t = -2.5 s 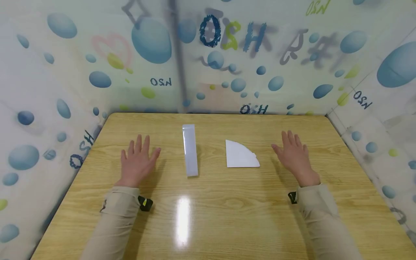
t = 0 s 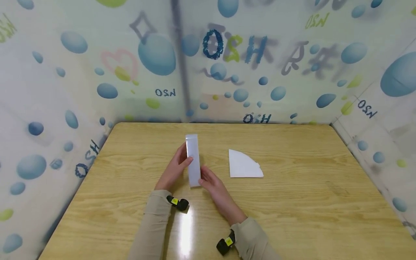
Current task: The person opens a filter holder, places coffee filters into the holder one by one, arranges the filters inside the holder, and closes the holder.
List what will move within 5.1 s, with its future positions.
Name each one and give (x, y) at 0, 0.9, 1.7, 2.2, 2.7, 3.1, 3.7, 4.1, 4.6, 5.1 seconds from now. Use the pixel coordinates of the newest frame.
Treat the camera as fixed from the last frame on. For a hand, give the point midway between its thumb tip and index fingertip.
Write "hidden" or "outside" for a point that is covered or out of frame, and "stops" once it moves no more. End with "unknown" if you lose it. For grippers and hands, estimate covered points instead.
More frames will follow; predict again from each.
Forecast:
white filter holder with translucent hinged lid: (193, 160) (194, 162) (193, 163) (191, 165) (189, 168) (189, 170) (188, 172) (189, 174) stops
left hand: (187, 149) (186, 151) (185, 158) (182, 161) (180, 166) (179, 170) (178, 172) (178, 173) (178, 174) (182, 178)

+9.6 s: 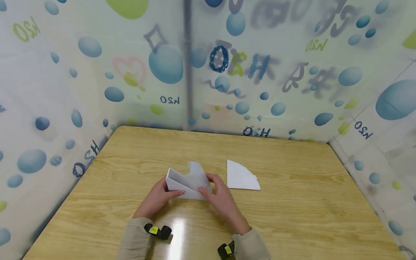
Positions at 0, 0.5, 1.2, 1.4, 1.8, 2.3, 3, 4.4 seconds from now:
white filter holder with translucent hinged lid: (190, 185) (191, 186) (193, 186) (193, 186) (194, 187) (196, 188) (197, 189) (201, 190)
right hand: (198, 181) (201, 180) (207, 176) (209, 175) (214, 173) (222, 173) (226, 172) (236, 173)

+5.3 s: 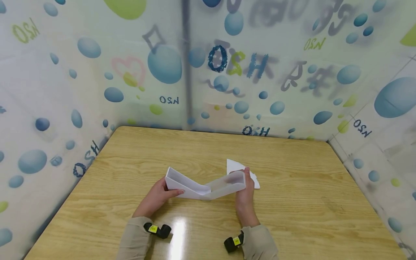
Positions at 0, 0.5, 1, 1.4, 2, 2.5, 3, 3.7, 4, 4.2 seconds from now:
right hand: (236, 173) (235, 172) (237, 169) (240, 168) (242, 166) (240, 168) (242, 168) (245, 176) stops

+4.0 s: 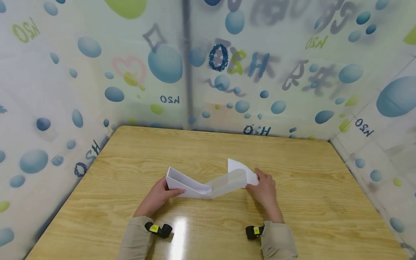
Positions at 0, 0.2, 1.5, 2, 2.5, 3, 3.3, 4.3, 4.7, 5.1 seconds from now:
white paper coffee filter: (242, 170) (242, 170) (242, 169) (242, 169) (243, 168) (246, 162) (248, 159) (244, 149) (246, 144) (241, 137)
right hand: (248, 176) (249, 177) (251, 177) (252, 176) (253, 176) (255, 175) (255, 173) (247, 166) (249, 160) (248, 154)

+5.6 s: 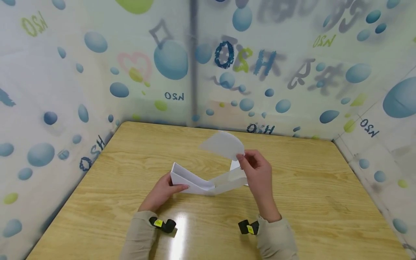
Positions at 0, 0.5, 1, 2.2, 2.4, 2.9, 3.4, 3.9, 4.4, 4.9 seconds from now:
white paper coffee filter: (226, 145) (215, 145) (207, 151) (197, 166) (196, 167) (194, 173) (193, 175) (193, 174) (192, 175) (191, 177)
right hand: (237, 155) (225, 159) (219, 164) (213, 173) (212, 174) (211, 177) (211, 179) (210, 179) (210, 181) (207, 183)

